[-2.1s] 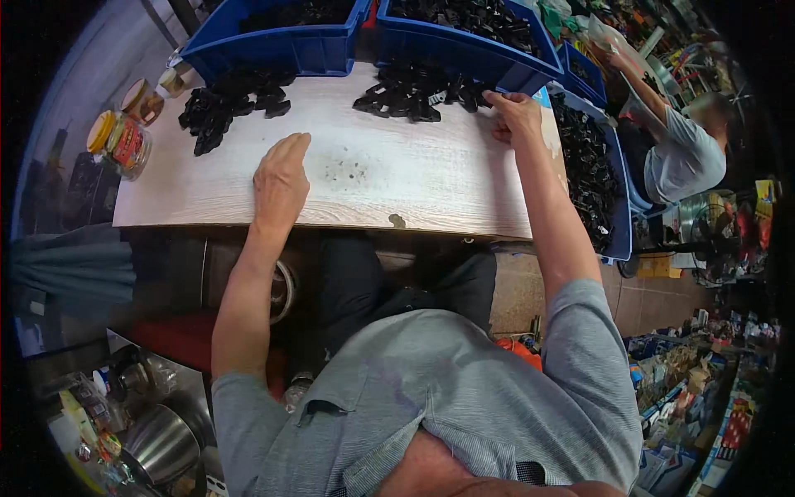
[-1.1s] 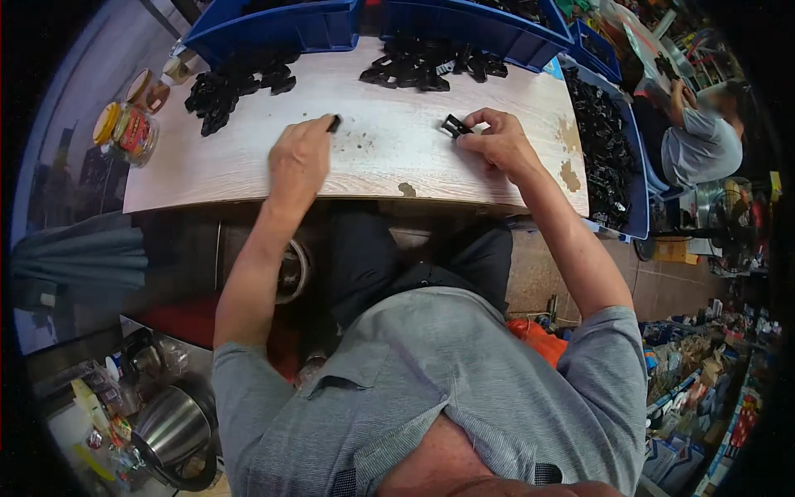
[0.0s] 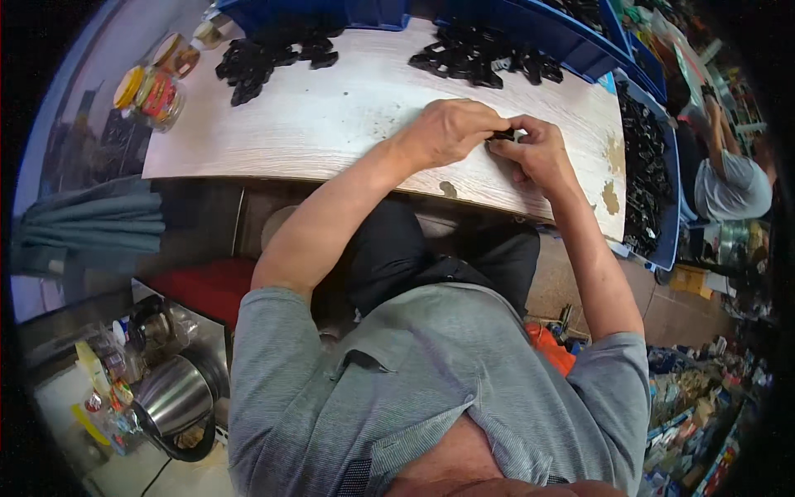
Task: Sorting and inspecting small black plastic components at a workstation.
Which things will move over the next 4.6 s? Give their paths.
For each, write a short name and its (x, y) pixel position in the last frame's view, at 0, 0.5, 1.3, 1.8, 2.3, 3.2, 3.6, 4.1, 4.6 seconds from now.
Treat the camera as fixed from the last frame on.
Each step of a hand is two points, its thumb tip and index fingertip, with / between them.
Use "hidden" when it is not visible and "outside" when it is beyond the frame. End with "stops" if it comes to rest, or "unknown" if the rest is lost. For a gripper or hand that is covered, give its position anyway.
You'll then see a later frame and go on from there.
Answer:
black plastic slotted housing: (504, 134) (504, 136) (504, 139) (505, 139) (512, 120) hidden hidden hidden hidden
black plastic slotted housing: hidden hidden hidden hidden hidden (551, 76) (556, 86) (496, 106) (498, 116)
black plastic lever insert: hidden hidden hidden hidden hidden (380, 81) (396, 85) (487, 97) (479, 110)
left hand: (487, 133)/(506, 123) (486, 134)/(504, 125) (488, 141)/(505, 129) (480, 143)/(500, 132) (350, 68)/(354, 47) (370, 91)/(372, 67) (387, 93)/(385, 77) (477, 102)/(481, 92) (473, 114)/(480, 99)
right hand: (492, 143)/(497, 134) (492, 145)/(496, 134) (490, 149)/(495, 136) (490, 147)/(494, 137) (517, 131)/(522, 127) (549, 83)/(558, 75) (557, 94)/(561, 99) (488, 114)/(490, 113) (475, 125)/(480, 116)

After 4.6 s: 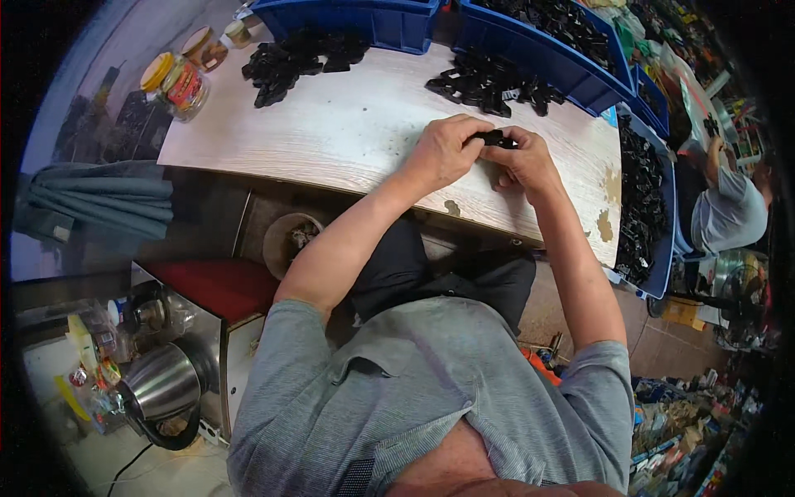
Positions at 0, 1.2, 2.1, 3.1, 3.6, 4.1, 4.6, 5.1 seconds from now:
black plastic slotted housing: hidden hidden (544, 105) (531, 139) (528, 152) (518, 149) (530, 131) hidden
black plastic lever insert: hidden hidden (391, 85) (488, 133) hidden hidden hidden hidden
black plastic lever insert: hidden hidden (257, 150) (257, 150) (257, 150) (257, 150) (291, 126) (379, 125)
left hand: (480, 138)/(488, 125) (377, 74)/(385, 60) (388, 91)/(387, 77) (479, 141)/(483, 122) (506, 152)/(524, 145) (451, 137)/(471, 121) (285, 145)/(297, 125) (366, 131)/(381, 113)
right hand: (482, 149)/(487, 141) (514, 153)/(522, 149) (536, 111)/(548, 109) (523, 149)/(532, 138) (510, 158)/(515, 150) (514, 158)/(519, 150) (529, 140)/(536, 139) (592, 120)/(601, 117)

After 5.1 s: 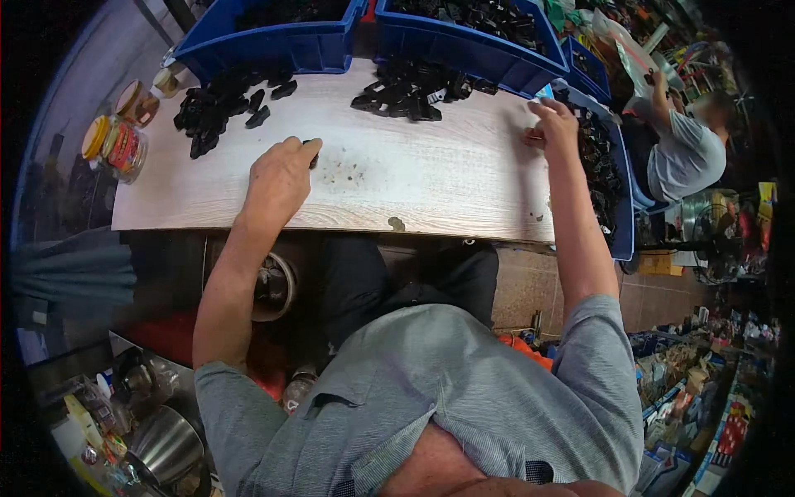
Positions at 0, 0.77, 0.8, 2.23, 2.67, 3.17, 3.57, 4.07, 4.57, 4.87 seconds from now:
black plastic lever insert: (312, 155) (337, 129) (343, 129) (409, 139) (419, 150) hidden hidden hidden hidden hidden
black plastic slotted housing: (484, 87) (482, 86) (483, 86) (419, 140) (427, 149) (421, 152) (524, 108) hidden hidden hidden
black plastic lever insert: (257, 118) (257, 118) (257, 118) (257, 118) (257, 118) (257, 118) (265, 111) (314, 119) (331, 118) (325, 126)
black plastic slotted housing: hidden hidden hidden hidden hidden hidden hidden hidden (423, 99) (422, 118)
left hand: (302, 163)/(314, 141) (329, 146)/(331, 126) (330, 146)/(334, 125) (405, 139)/(409, 123) (410, 150)/(424, 136) (397, 147)/(405, 131) (266, 119)/(264, 105) (322, 131)/(323, 119) (342, 124)/(333, 111) (333, 119)/(326, 111)
right hand: (529, 104)/(539, 99) (480, 94)/(494, 79) (481, 93)/(494, 78) (411, 153)/(420, 143) (418, 159)/(420, 146) (417, 154)/(425, 144) (523, 114)/(526, 117) (439, 115)/(454, 113) (415, 109)/(430, 103) (422, 129)/(431, 124)

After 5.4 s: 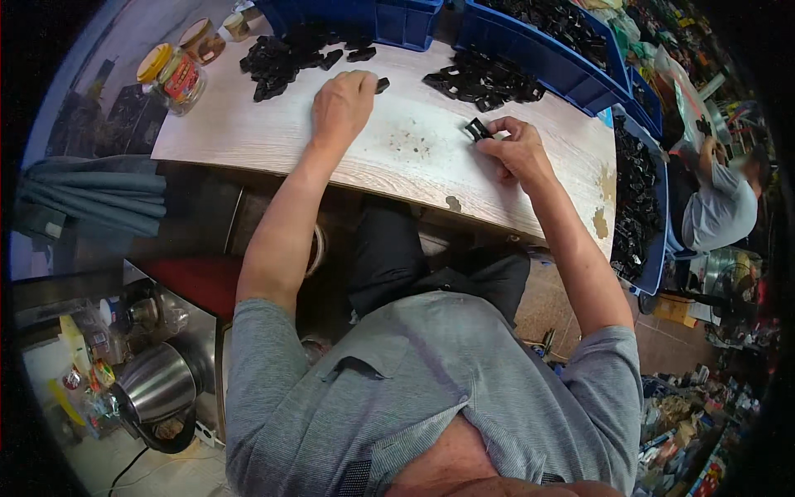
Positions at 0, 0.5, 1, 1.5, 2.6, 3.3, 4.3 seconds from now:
black plastic lever insert: (380, 84) (468, 123) hidden hidden hidden hidden hidden
black plastic slotted housing: hidden hidden hidden hidden (537, 97) (531, 128) (514, 146)
left hand: (370, 84)/(369, 82) (456, 130)/(463, 117) (462, 149)/(478, 133) (363, 57)/(365, 42) (412, 115)/(418, 100) (408, 113)/(417, 97) (501, 144)/(513, 137)
right hand: (477, 141)/(485, 133) (470, 147)/(474, 133) (471, 149)/(474, 138) (476, 143)/(484, 136) (537, 94)/(543, 103) (530, 132)/(536, 130) (500, 151)/(504, 145)

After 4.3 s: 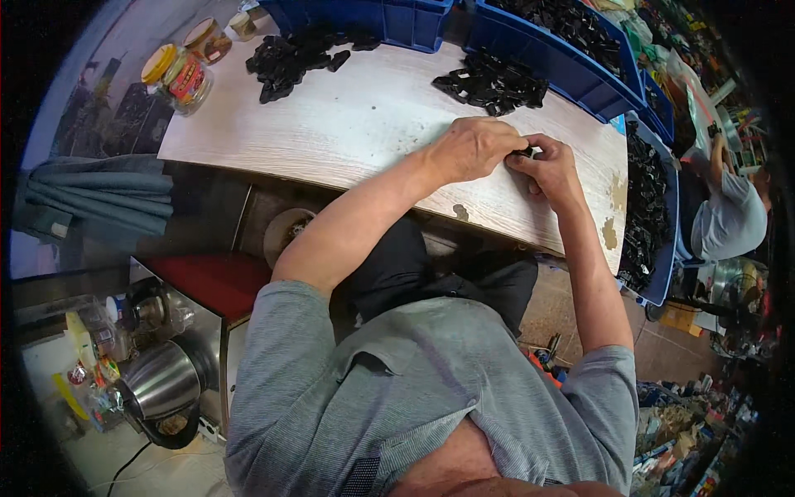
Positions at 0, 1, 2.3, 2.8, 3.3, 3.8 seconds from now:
black plastic slotted housing: (524, 152) (538, 140) hidden hidden hidden hidden
black plastic lever insert: hidden hidden (394, 75) (432, 99) (506, 149) (510, 155)
black plastic slotted housing: hidden hidden (544, 115) (521, 144) (506, 156) (516, 160)
black plastic slotted housing: hidden hidden (557, 109) (574, 123) stops
left hand: (511, 150)/(523, 143) (348, 60)/(344, 44) (393, 79)/(393, 66) (426, 104)/(430, 88) (494, 148)/(507, 140) (503, 150)/(518, 144)
right hand: (510, 157)/(514, 150) (541, 148)/(545, 147) (556, 121)/(556, 127) (530, 153)/(535, 155) (509, 165)/(516, 160) (514, 166)/(518, 161)

